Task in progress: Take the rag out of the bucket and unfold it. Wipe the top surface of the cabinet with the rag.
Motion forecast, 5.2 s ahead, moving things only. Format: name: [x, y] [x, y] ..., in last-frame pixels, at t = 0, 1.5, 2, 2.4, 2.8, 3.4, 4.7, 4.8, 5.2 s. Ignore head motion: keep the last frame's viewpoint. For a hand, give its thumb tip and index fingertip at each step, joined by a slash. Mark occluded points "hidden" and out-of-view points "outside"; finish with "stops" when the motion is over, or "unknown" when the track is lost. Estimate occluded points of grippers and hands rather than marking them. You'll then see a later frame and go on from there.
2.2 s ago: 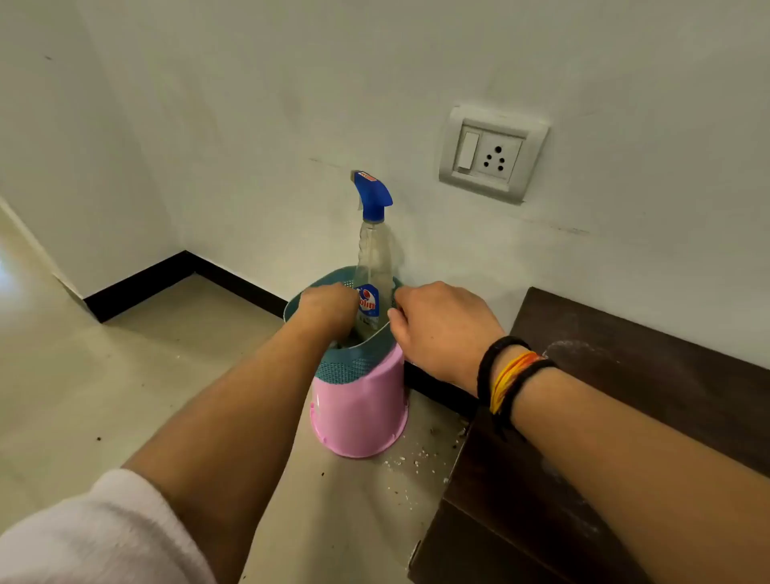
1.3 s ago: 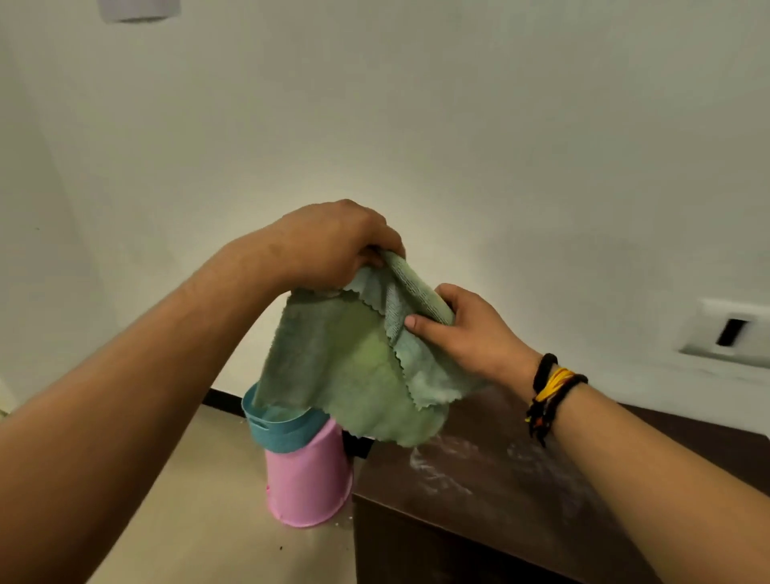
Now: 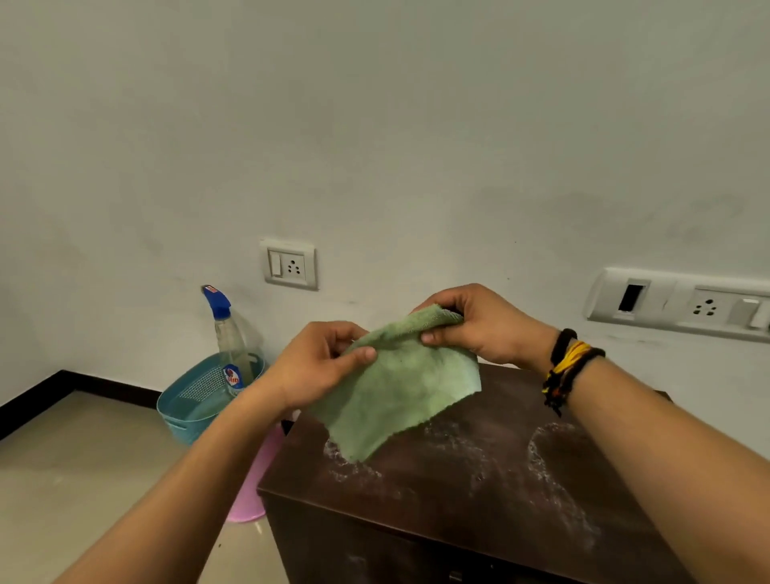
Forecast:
light green cleaning rag: [395, 380] [344, 460] [379, 384] [364, 386] [375, 402] [435, 434] [557, 453] [504, 417] [499, 410]
left hand: [378, 349]/[378, 352] [389, 427]/[383, 393] [415, 363]/[417, 342] [394, 362]/[386, 342] [409, 379]/[398, 357] [476, 410]/[470, 382] [614, 447]/[606, 415] [543, 398]/[532, 375] [538, 388]/[523, 365]
right hand: [422, 340]/[410, 323] [423, 413]/[427, 381] [432, 412]/[440, 377] [450, 412]/[459, 381] [482, 419]/[484, 388] [513, 435]/[514, 405] [640, 458]/[635, 430] [642, 455]/[638, 426] [656, 465]/[643, 429]

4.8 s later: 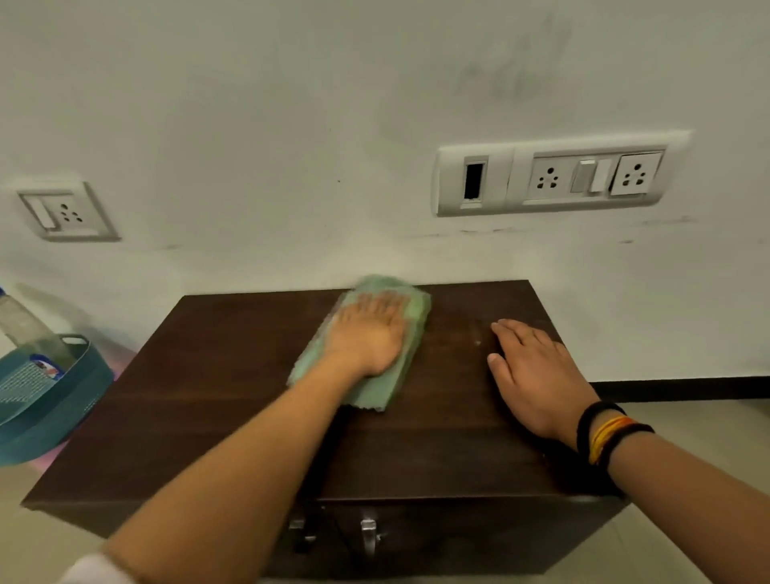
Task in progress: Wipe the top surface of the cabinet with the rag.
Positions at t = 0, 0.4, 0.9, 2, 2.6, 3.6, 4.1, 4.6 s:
light green cleaning rag: [365, 342] [361, 335] [406, 400] [470, 337] [526, 454] [152, 463] [105, 465] [132, 526]
left hand: [399, 312]/[394, 290] [396, 302]/[385, 281] [460, 364]/[453, 323] [514, 314]/[501, 286] [590, 423]/[569, 368] [182, 445]/[197, 394] [87, 475]/[71, 429] [151, 507]/[142, 490]
right hand: [491, 349]/[493, 320] [494, 357]/[497, 322] [538, 368]/[537, 335] [605, 333]/[561, 326] [613, 335]/[566, 326] [240, 483]/[261, 405] [155, 508]/[145, 443] [132, 510]/[115, 454]

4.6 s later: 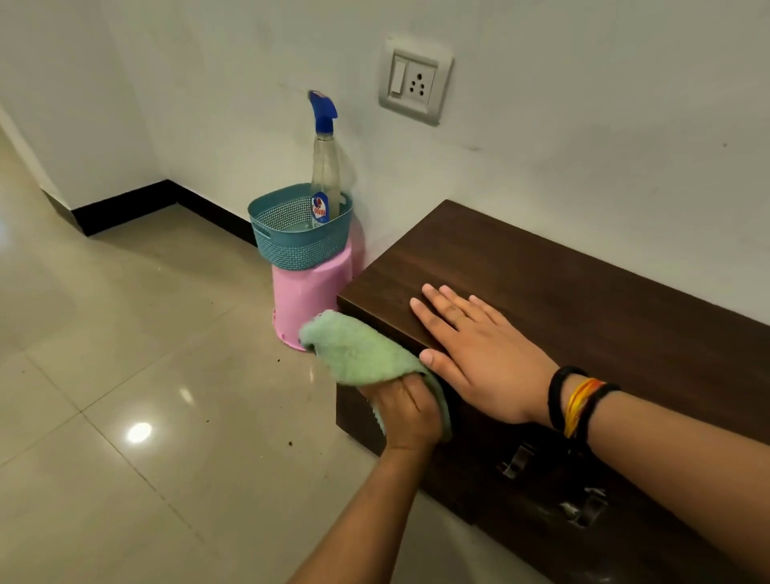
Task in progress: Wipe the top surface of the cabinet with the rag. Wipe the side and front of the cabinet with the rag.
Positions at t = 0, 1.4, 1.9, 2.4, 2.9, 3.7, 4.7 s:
light green cleaning rag: [375, 359] [436, 451] [408, 413] [424, 435] [371, 375] [413, 422] [455, 485]
left hand: [405, 354]/[382, 336] [420, 441]/[396, 440] [415, 416]/[381, 403] [425, 439]/[393, 425] [361, 369]/[333, 358] [409, 421]/[379, 405] [436, 484]/[417, 481]
right hand: [423, 347]/[412, 296] [425, 354]/[414, 295] [430, 359]/[410, 300] [475, 387]/[439, 332] [502, 401]/[470, 345] [499, 397]/[467, 341] [542, 422]/[507, 367]

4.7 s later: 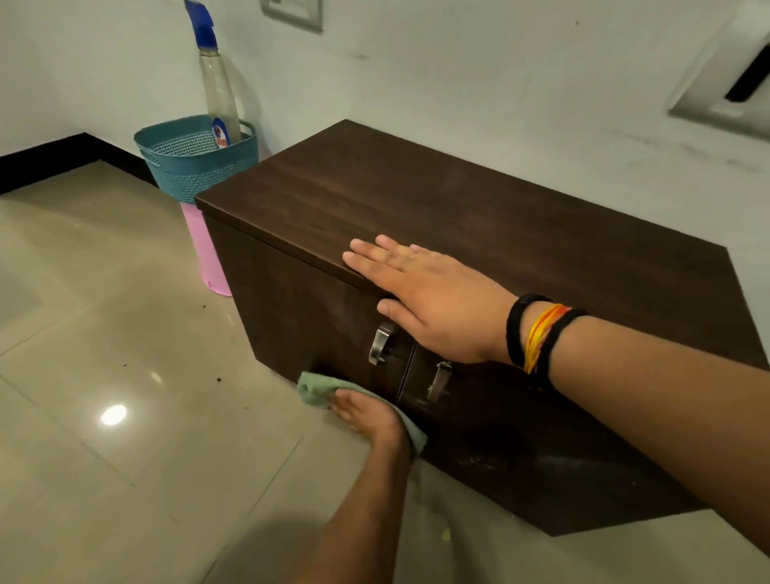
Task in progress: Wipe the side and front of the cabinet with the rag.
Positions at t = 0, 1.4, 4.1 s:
light green cleaning rag: [359, 397] [513, 410] [564, 465]
left hand: [335, 395]/[326, 398] [556, 435]/[562, 384] [591, 489]/[644, 481]
right hand: [380, 297]/[347, 247] [535, 368]/[496, 316] [593, 397]/[551, 337]

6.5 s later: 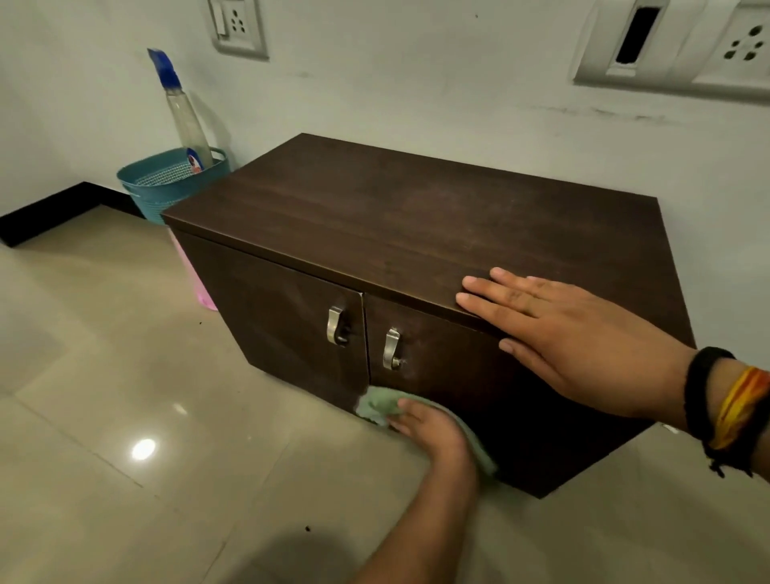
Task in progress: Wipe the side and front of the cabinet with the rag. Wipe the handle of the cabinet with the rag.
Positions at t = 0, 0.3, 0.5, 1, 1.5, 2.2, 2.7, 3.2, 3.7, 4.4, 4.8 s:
light green cleaning rag: [421, 412] [291, 324] [268, 291] [318, 325] [331, 333] [333, 344] [331, 340] [332, 347] [351, 392] [370, 362] [380, 381]
left hand: [389, 379]/[384, 395] [294, 323]/[259, 318] [272, 291]/[234, 275] [316, 322]/[311, 308] [322, 322]/[328, 328] [330, 337]/[334, 329] [329, 336]/[335, 332] [331, 336]/[337, 333] [347, 375]/[352, 375] [381, 352]/[382, 351] [385, 346]/[385, 343]
right hand: [498, 337]/[459, 287] [424, 312]/[393, 261] [389, 299]/[360, 252] [347, 301]/[330, 253] [341, 304]/[334, 301] [359, 316]/[352, 315] [354, 309]/[351, 312] [352, 305]/[354, 314] [432, 326]/[405, 311] [413, 336]/[410, 338] [409, 336]/[411, 341]

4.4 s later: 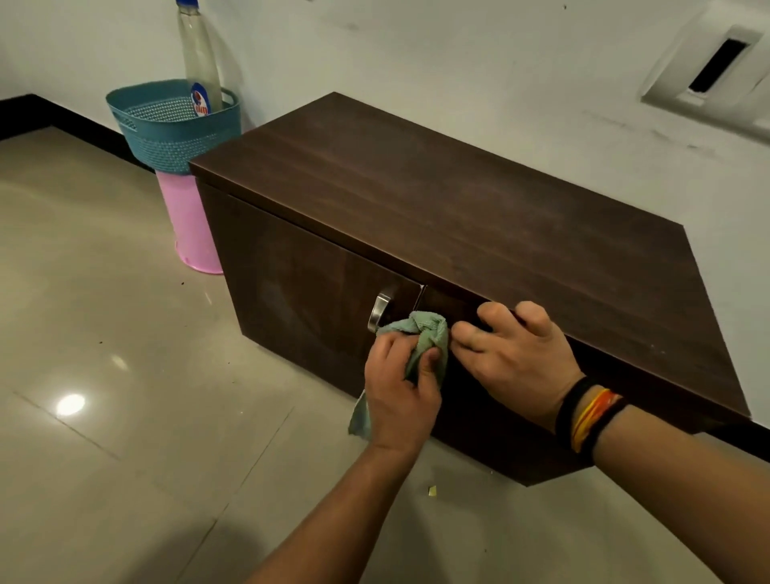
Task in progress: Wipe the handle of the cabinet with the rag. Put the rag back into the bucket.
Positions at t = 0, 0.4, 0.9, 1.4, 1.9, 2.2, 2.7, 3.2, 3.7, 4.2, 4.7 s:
light green cleaning rag: [415, 355] [423, 376] [422, 379] [425, 364] [430, 380] [413, 374] [407, 363] [568, 212] [562, 197] [542, 102] [534, 79]
left hand: [430, 347]/[427, 346] [432, 341]/[429, 337] [429, 335]/[428, 342] [428, 336]/[425, 349] [435, 348]/[430, 351] [412, 377]/[417, 371] [410, 339]/[400, 358] outside/[631, 16] [529, 111]/[565, 122] [522, 6]/[523, 29] [478, 36]/[488, 32]
right hand: [472, 336]/[461, 337] [469, 336]/[462, 339] [471, 337]/[464, 339] [472, 337]/[462, 338] [471, 337]/[465, 339] [463, 337]/[451, 330] [452, 345]/[456, 342] [553, 117]/[515, 144] [617, 105]/[556, 139] [576, 50]/[551, 45] [592, 81]/[578, 64]

